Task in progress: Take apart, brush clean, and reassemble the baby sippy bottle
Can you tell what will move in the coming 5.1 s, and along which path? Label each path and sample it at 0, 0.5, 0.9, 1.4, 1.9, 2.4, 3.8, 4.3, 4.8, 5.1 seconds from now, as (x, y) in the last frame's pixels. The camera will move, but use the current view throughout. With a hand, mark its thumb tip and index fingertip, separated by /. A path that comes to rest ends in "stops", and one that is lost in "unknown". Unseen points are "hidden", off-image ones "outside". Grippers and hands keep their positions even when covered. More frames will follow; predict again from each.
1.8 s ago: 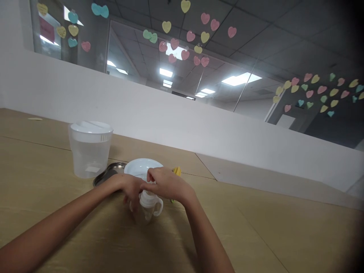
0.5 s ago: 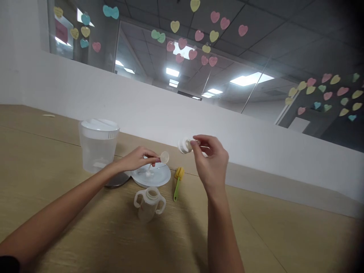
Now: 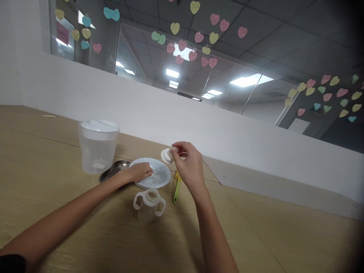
white screw collar ring: (167, 156) (162, 159) (158, 155) (159, 156) (164, 149) (144, 163) (141, 174) stops
clear silicone nipple: (173, 153) hidden hidden hidden (184, 141) (160, 173) hidden hidden hidden hidden
clear pitcher with white lid: (99, 146) (99, 146) (99, 146) (99, 146) (99, 146) (99, 146) (99, 146) (99, 144) (99, 142) (114, 144)
left hand: (152, 173)/(153, 174) (156, 174)/(161, 167) (164, 160)/(168, 145) (161, 160)/(169, 150) (166, 157)/(167, 142) (143, 166)/(143, 160) (71, 117)/(70, 119) unknown
right hand: (175, 150)/(171, 147) (168, 154)/(166, 150) (166, 151)/(164, 148) (165, 158)/(163, 152) (184, 143)/(180, 142) (165, 175)/(162, 173) (166, 159)/(166, 155) (165, 159)/(164, 156) stops

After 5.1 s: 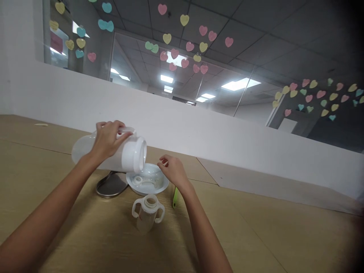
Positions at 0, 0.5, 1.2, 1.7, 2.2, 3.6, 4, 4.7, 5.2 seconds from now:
clear pitcher with white lid: (111, 152) (124, 162) (117, 167) (112, 166) (115, 168) hidden (95, 156) stops
yellow sponge brush with green handle: (175, 197) (175, 197) (175, 197) (175, 197) (175, 197) (175, 197) (175, 197) (177, 185) (180, 183)
left hand: (131, 131)/(125, 128) (147, 147)/(143, 143) (144, 142)/(138, 140) (140, 140)/(134, 139) (140, 138)/(134, 138) unknown
right hand: (159, 164)/(159, 161) (155, 169)/(155, 165) (147, 204)/(151, 192) (148, 205)/(152, 195) (152, 198)/(155, 188) (160, 186)/(162, 176) (175, 177)/(172, 178) (173, 190)/(177, 198) (179, 188)/(175, 194)

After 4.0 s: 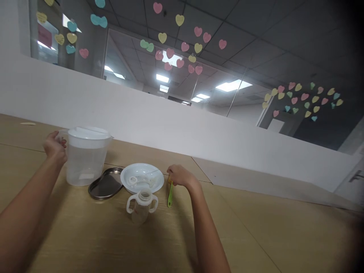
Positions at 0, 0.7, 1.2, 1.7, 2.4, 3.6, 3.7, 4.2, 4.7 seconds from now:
yellow sponge brush with green handle: (170, 190) (171, 184) (174, 181) (175, 169) (170, 169) (171, 169) (171, 168) (161, 168) (163, 168)
left hand: (58, 127)/(59, 134) (104, 118)/(105, 116) (145, 178)/(145, 175) (146, 182)/(146, 181) (141, 185)/(144, 181) (148, 179)/(150, 179) (148, 175)/(151, 175) (153, 161)/(152, 167) (153, 159)/(152, 163)
right hand: (170, 176)/(167, 177) (168, 189)/(172, 197) (174, 186)/(170, 193) (171, 180)/(169, 184) (168, 181)/(164, 183) (168, 181)/(165, 183) (169, 181)/(165, 182) (165, 184)/(162, 178) (166, 180)/(162, 179)

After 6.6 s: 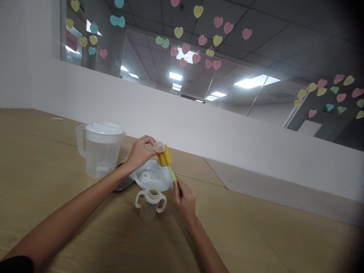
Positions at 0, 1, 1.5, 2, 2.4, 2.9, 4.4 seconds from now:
weighted straw with round disc: (157, 149) hidden hidden hidden (117, 176) stops
yellow sponge brush with green handle: (169, 168) (177, 167) stops

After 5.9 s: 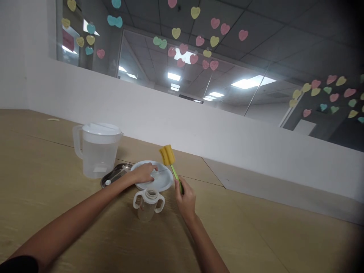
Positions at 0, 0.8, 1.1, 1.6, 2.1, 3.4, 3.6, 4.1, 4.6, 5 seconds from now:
yellow sponge brush with green handle: (172, 167) (168, 170) (168, 170) (172, 172) (175, 176) (184, 166) (187, 166) (185, 167) (182, 167) (178, 168)
clear dome bottle cap: (155, 171) (156, 145) (156, 144) (168, 158) (165, 160) (144, 150) (124, 165) (121, 179) (123, 180) (124, 177)
left hand: (153, 178)/(157, 169) (155, 140)/(153, 134) (156, 140)/(154, 136) (169, 163)/(172, 152) (170, 164)/(172, 154) (142, 155)/(150, 146) (123, 166)/(134, 160) (126, 184)/(127, 176) (129, 182)/(133, 176) (127, 181)/(130, 172)
right hand: (177, 182)/(174, 176) (173, 185)/(172, 178) (174, 185)/(172, 178) (177, 186)/(174, 180) (179, 187)/(176, 183) (186, 182)/(180, 179) (188, 182)/(182, 179) (187, 182)/(182, 179) (185, 182)/(180, 180) (182, 183)/(178, 181)

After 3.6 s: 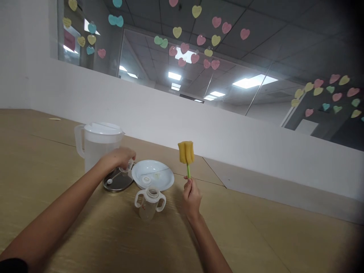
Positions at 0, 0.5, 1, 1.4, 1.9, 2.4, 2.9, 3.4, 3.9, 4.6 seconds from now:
white screw collar ring: (146, 179) (146, 179) (146, 179) (146, 179) (146, 179) (148, 180) (150, 181) (152, 182) (156, 180) (156, 176)
yellow sponge brush with green handle: (188, 165) (187, 166) (184, 166) (180, 168) stops
clear dome bottle cap: (126, 165) (123, 178) (125, 179) (126, 176) (128, 171) stops
left hand: (125, 165)/(135, 160) (127, 183)/(129, 175) (130, 181)/(135, 175) (128, 180)/(131, 172) (124, 171)/(130, 164) (159, 187)/(163, 187) (152, 185)/(157, 186) (151, 185)/(154, 184) (157, 186)/(161, 179) (154, 179)/(157, 176)
right hand: (189, 181)/(183, 178) (189, 181)/(183, 179) (186, 182)/(181, 180) (184, 183)/(179, 181) stops

